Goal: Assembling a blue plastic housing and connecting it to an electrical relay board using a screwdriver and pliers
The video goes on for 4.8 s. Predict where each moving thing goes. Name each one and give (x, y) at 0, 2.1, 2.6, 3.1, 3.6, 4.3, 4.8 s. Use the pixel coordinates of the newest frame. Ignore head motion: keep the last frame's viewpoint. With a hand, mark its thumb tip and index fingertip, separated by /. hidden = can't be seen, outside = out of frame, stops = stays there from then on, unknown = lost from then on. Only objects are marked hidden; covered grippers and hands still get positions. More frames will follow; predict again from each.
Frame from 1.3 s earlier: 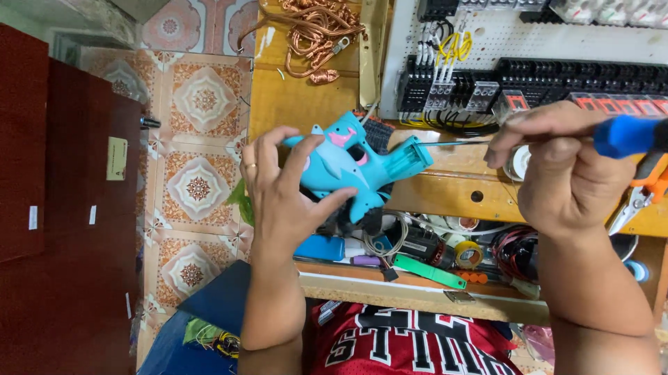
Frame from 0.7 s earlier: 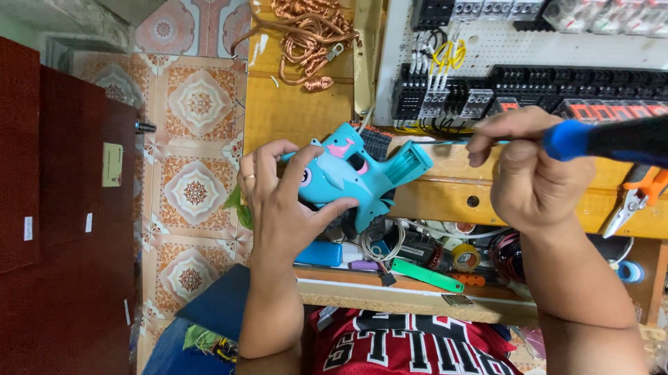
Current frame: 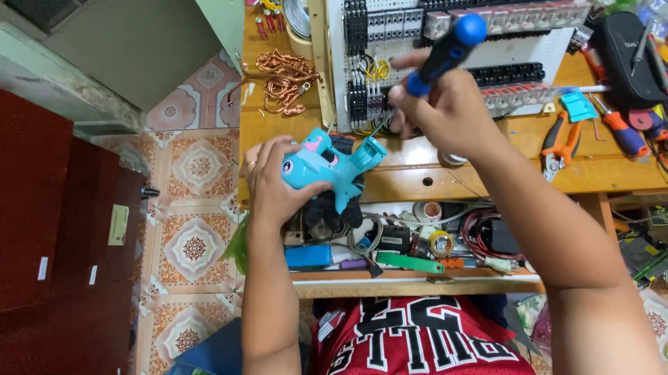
long screwdriver with blue and black handle: (416, 85) (421, 79) (423, 75) (424, 71) (425, 67) (421, 72) (411, 78)
right hand: (395, 92)/(391, 73) (419, 50)/(439, 48) unknown

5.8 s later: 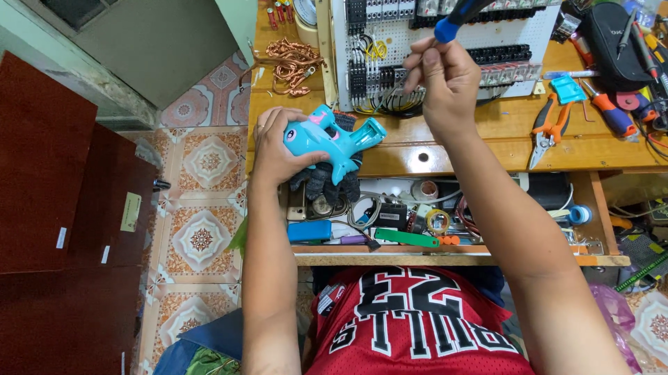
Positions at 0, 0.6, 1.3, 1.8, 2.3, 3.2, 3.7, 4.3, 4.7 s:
long screwdriver with blue and black handle: (445, 32) (571, 64) hidden hidden outside (463, 65) (380, 75) (374, 68) (373, 70)
left hand: (329, 156)/(304, 121) (413, 134)/(409, 130) (569, 141)/(569, 138) (581, 118)/(582, 121) (583, 155)/(592, 130) (336, 151)/(303, 97) (338, 151)/(309, 103) stops
right hand: (428, 50)/(414, 51) (537, 80)/(516, 78) outside unknown

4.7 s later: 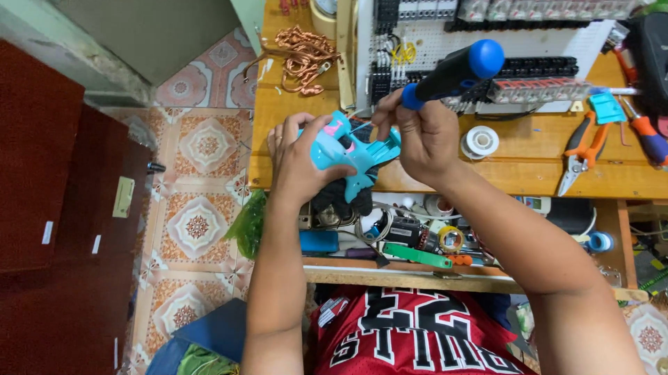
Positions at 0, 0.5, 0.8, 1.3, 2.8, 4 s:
long screwdriver with blue and black handle: (412, 98) (381, 73) (386, 60) (379, 86) hidden (368, 74)
right hand: (403, 103)/(384, 109) (360, 92)/(368, 66) (361, 70)/(362, 47) (349, 36)/(396, 19) unknown

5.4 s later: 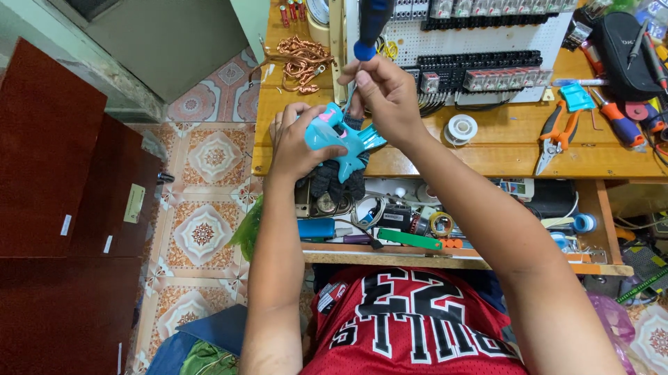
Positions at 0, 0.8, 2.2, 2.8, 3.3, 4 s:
long screwdriver with blue and black handle: (363, 51) (423, 52) outside outside outside (517, 112)
left hand: (347, 151)/(326, 108) (347, 125)/(343, 112) (590, 116)/(579, 124) (570, 111)/(604, 114) (335, 104)/(324, 86) (333, 147)/(305, 109)
right hand: (356, 75)/(347, 73) (400, 70)/(394, 69) outside outside outside (494, 138)/(485, 138)

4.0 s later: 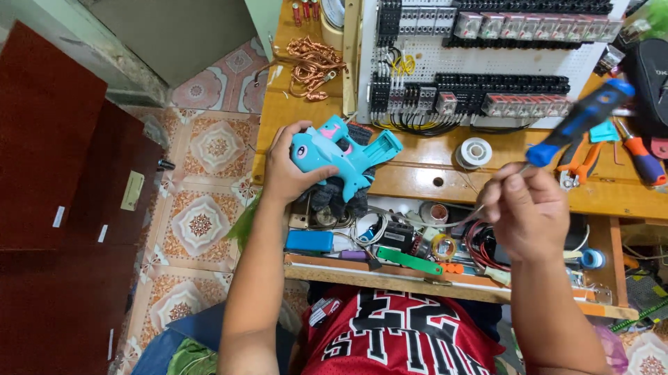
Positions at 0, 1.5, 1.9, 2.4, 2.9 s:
long screwdriver with blue and black handle: (538, 157) (440, 93) (367, 108) (326, 78) (329, 127)
right hand: (510, 182)/(499, 180) (407, 102)/(409, 100) (342, 111)/(343, 121) (318, 91)/(324, 96) (315, 130)/(316, 138)

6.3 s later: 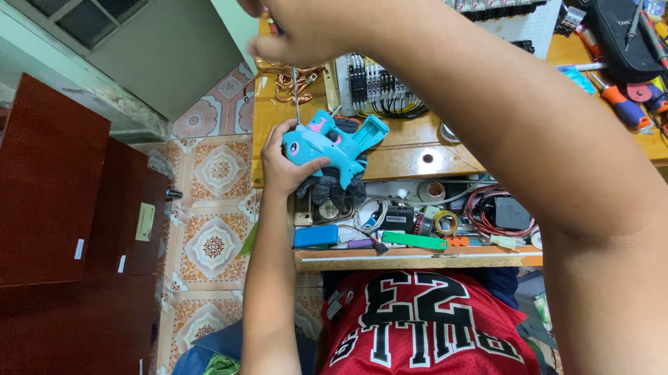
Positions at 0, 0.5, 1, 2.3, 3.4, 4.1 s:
long screwdriver with blue and black handle: hidden hidden (267, 52) (290, 58) (355, 39) outside
left hand: (326, 158)/(295, 121) (325, 158)/(297, 122) (324, 157)/(295, 123) (323, 154)/(297, 123) (315, 120)/(312, 118) (454, 113)/(471, 105)

